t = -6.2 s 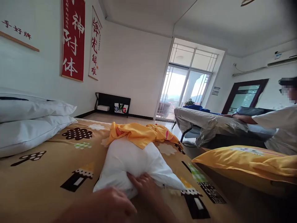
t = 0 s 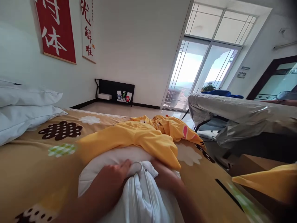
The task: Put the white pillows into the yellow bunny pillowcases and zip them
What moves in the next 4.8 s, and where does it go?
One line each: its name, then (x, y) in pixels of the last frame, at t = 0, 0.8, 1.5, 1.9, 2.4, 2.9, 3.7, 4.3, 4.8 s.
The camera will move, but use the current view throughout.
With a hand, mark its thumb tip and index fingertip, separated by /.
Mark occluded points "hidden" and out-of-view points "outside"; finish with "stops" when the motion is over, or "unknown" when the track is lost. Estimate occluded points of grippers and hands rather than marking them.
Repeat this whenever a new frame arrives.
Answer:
white pillow: (132, 183) (127, 191) (129, 186) (135, 187) (130, 186) (132, 185) (130, 185) (124, 185) (118, 184)
yellow bunny pillowcase: (132, 139) (132, 139) (132, 139) (132, 139) (132, 139) (134, 133) (133, 132) (133, 131) (124, 129)
left hand: (128, 175)/(131, 176) (123, 152)/(116, 160) (124, 153)/(118, 160) (135, 162)/(125, 170) (83, 135)/(85, 147) (108, 142)/(109, 130) (112, 142)/(118, 137) (97, 139)/(98, 134) (101, 142)/(100, 149)
right hand: (145, 181)/(149, 183) (139, 185)/(147, 162) (109, 209)/(98, 195) unknown

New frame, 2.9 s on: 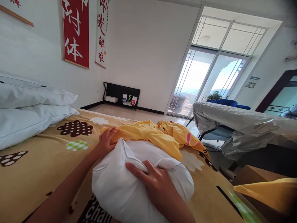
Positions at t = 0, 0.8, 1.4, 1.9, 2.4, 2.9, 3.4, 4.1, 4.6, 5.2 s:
white pillow: (142, 177) (141, 175) (136, 174) (132, 173) (131, 176) (150, 175) (154, 177) (145, 179) (134, 171) (154, 171)
yellow bunny pillowcase: (142, 135) (141, 135) (140, 134) (134, 131) (122, 131) (126, 132) (126, 135) (125, 137) (122, 134) (125, 135)
left hand: (118, 141)/(120, 131) (122, 141)/(127, 138) (109, 138)/(110, 134) (116, 140)/(115, 146) (116, 140)/(114, 147) (121, 152)/(122, 145) (126, 149)/(123, 152) (122, 150)/(124, 152) (114, 142)/(115, 142) (125, 160)/(133, 155)
right hand: (146, 176)/(126, 165) (127, 196)/(114, 181) unknown

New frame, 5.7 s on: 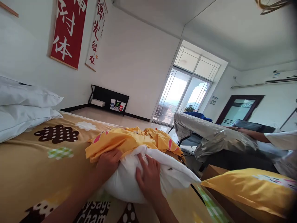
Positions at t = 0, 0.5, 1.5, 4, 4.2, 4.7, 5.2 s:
white pillow: (146, 173) (138, 169) (147, 170) (144, 177) (151, 204) outside (142, 179)
yellow bunny pillowcase: (123, 141) (121, 138) (135, 136) (175, 153) (175, 153) (197, 187) (176, 147)
left hand: (118, 155)/(120, 159) (121, 151)/(116, 155) (120, 152)/(125, 145) unknown
right hand: (140, 167)/(139, 155) (109, 179)/(108, 161) (147, 165)/(148, 151) (137, 194)/(138, 197) outside outside (129, 179)/(129, 161)

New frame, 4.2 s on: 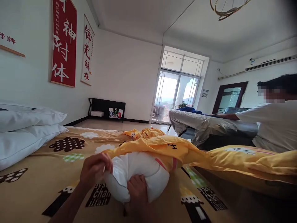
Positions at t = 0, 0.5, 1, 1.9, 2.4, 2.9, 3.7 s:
white pillow: (138, 173) (128, 192) (133, 161) (131, 170) (145, 176) (137, 165) (141, 154)
yellow bunny pillowcase: (155, 149) (167, 157) (154, 136) (151, 145) (150, 152) (136, 141) (123, 146)
left hand: (108, 164)/(113, 171) (126, 153)/(129, 150) (116, 149)/(117, 150) (112, 158)/(111, 157) (116, 170)/(120, 179) (104, 162)/(108, 163) (121, 165)/(117, 175)
right hand: (123, 189)/(127, 192) (109, 199)/(111, 205) (123, 162)/(123, 151) (107, 187)/(106, 173) (114, 178)/(113, 170) (108, 172)/(104, 166) (119, 162)/(119, 155)

